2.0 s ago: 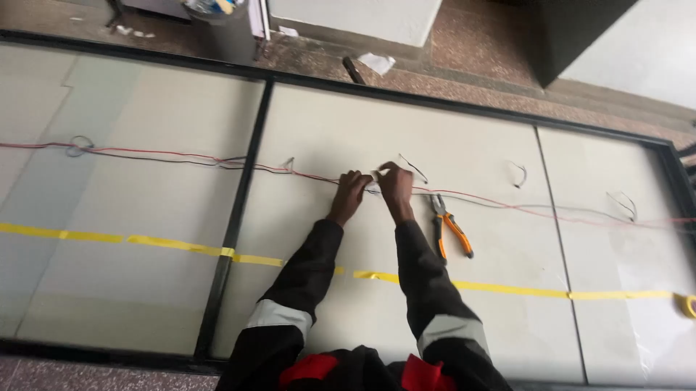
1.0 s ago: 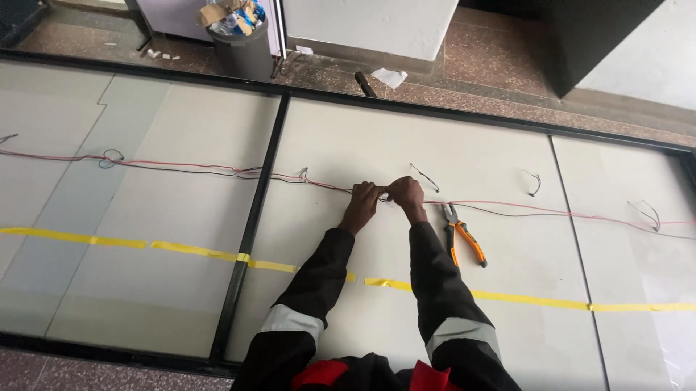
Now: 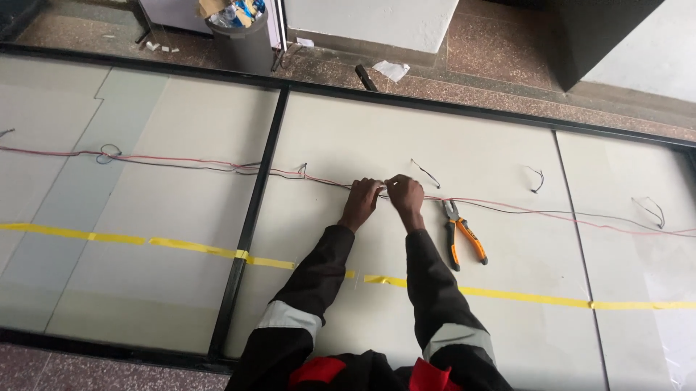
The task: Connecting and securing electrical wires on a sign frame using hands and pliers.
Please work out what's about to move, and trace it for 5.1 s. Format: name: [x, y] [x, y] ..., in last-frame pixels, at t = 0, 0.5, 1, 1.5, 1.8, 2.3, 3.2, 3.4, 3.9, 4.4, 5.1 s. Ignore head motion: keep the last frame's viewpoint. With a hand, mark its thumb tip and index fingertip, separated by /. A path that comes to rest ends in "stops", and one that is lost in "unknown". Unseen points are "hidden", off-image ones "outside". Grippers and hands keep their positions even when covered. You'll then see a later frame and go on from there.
right hand: [388, 181]/[388, 185] [385, 197]/[390, 189] [377, 194]/[381, 193] [387, 178]/[394, 183] [389, 180]/[390, 184] [378, 199]/[384, 192] [384, 183]/[385, 187] [398, 180]/[401, 178] [380, 193]/[381, 195] [389, 184]/[386, 187] [386, 190]/[389, 186]

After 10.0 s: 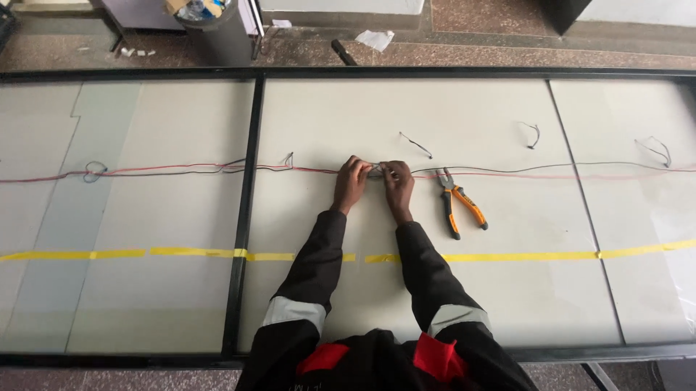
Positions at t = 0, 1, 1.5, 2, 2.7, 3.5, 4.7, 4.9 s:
orange and black pliers: [454, 194] [454, 194] [454, 194] [454, 194] [450, 197] [472, 199] [433, 194] [430, 185]
long red and black wires: [371, 172] [375, 177] [378, 179] [369, 173] [365, 174] [386, 168] [392, 161] [394, 158]
left hand: [372, 165]/[371, 167] [378, 171]/[378, 172] [378, 174]/[378, 174] [369, 176]/[371, 176] [394, 167]/[396, 171] [422, 156]/[420, 160] [431, 147]/[434, 143] [435, 143]/[436, 138]
right hand: [382, 162]/[381, 163] [376, 178]/[379, 177] [377, 179]/[379, 176] [436, 206]/[454, 194] [451, 202]/[457, 213] [468, 195]/[462, 196] [428, 185]/[426, 195] [426, 178]/[426, 187]

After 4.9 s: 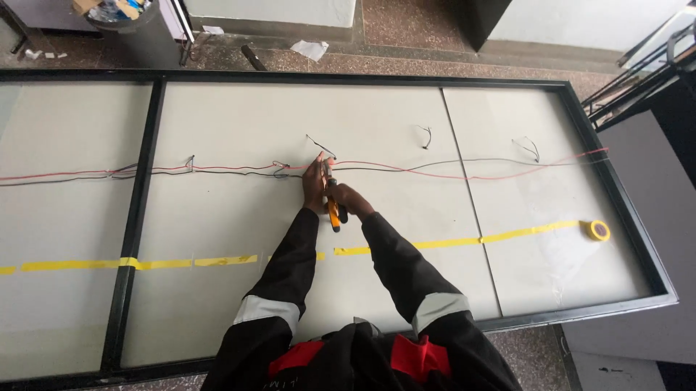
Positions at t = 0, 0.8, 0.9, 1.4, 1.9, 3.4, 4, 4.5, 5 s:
orange and black pliers: [332, 195] [334, 176] [336, 173] [338, 168] [351, 174] [337, 192] [335, 173] [333, 174] [340, 178]
left hand: [319, 155]/[323, 150] [291, 168]/[302, 156] [290, 166]/[302, 152] [296, 168]/[301, 154] [301, 156]/[304, 153] [315, 182]/[316, 177] [286, 167]/[303, 170] [287, 174]/[299, 182] [286, 166]/[297, 173]
right hand: [323, 190]/[326, 198] [330, 179]/[336, 182] [331, 174]/[338, 178] [335, 173]/[345, 166] [351, 171]/[357, 175] [333, 189]/[335, 191] [337, 179]/[342, 179] [333, 172]/[340, 172] [339, 172]/[349, 178]

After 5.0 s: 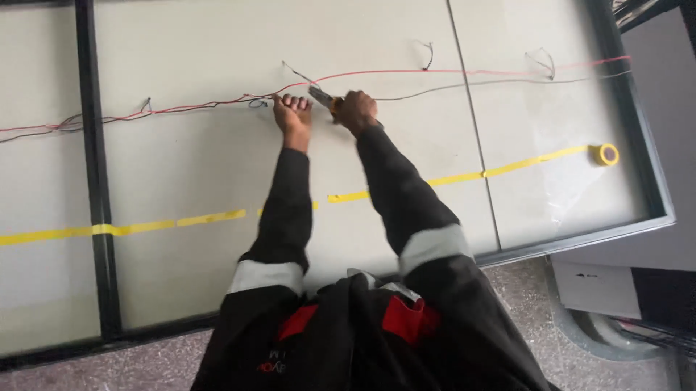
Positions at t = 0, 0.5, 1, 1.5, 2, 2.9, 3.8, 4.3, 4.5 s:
orange and black pliers: [336, 106] [397, 132] [399, 125] stops
long red and black wires: [266, 97] [265, 91] [272, 93] [273, 89] [279, 90] [293, 85] [292, 92] [291, 100] [291, 95]
short thin lead wires: [299, 74] [299, 74] [297, 76] [303, 69] [303, 71] [320, 73] [319, 85] stops
left hand: [273, 95]/[287, 103] [314, 77]/[308, 77] [303, 78]/[303, 77] [303, 76]/[305, 75] [309, 76]/[308, 74] [318, 84]/[316, 84] [308, 78]/[306, 76] [305, 90]/[303, 92] [306, 83]/[303, 85]
right hand: [336, 99]/[348, 107] [370, 117]/[379, 120] [302, 85]/[305, 88] [298, 86]/[305, 86] [308, 80]/[309, 76] [311, 77]/[316, 78] [341, 89]/[334, 104] [329, 111]/[330, 110] [324, 110]/[326, 109]

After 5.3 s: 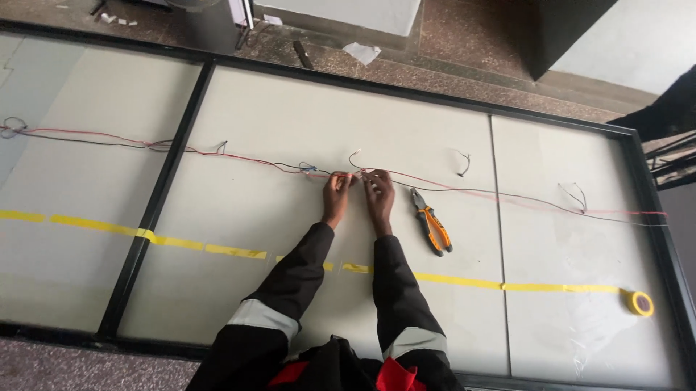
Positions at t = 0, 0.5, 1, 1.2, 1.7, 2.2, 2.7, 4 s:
long red and black wires: [335, 174] [339, 179] [344, 182] stops
left hand: [354, 173]/[353, 173] [354, 179]/[352, 177] [359, 184]/[353, 196] [361, 192]/[355, 195] [360, 191]/[358, 193] [355, 198]/[359, 191] [362, 194]/[358, 193] [354, 196]/[358, 197]
right hand: [364, 177]/[362, 172] [364, 183]/[364, 183] [363, 183]/[364, 183] [363, 184]/[365, 185] [363, 183]/[364, 184] [360, 184]/[363, 186] [362, 184]/[364, 187] [361, 202]/[364, 200]

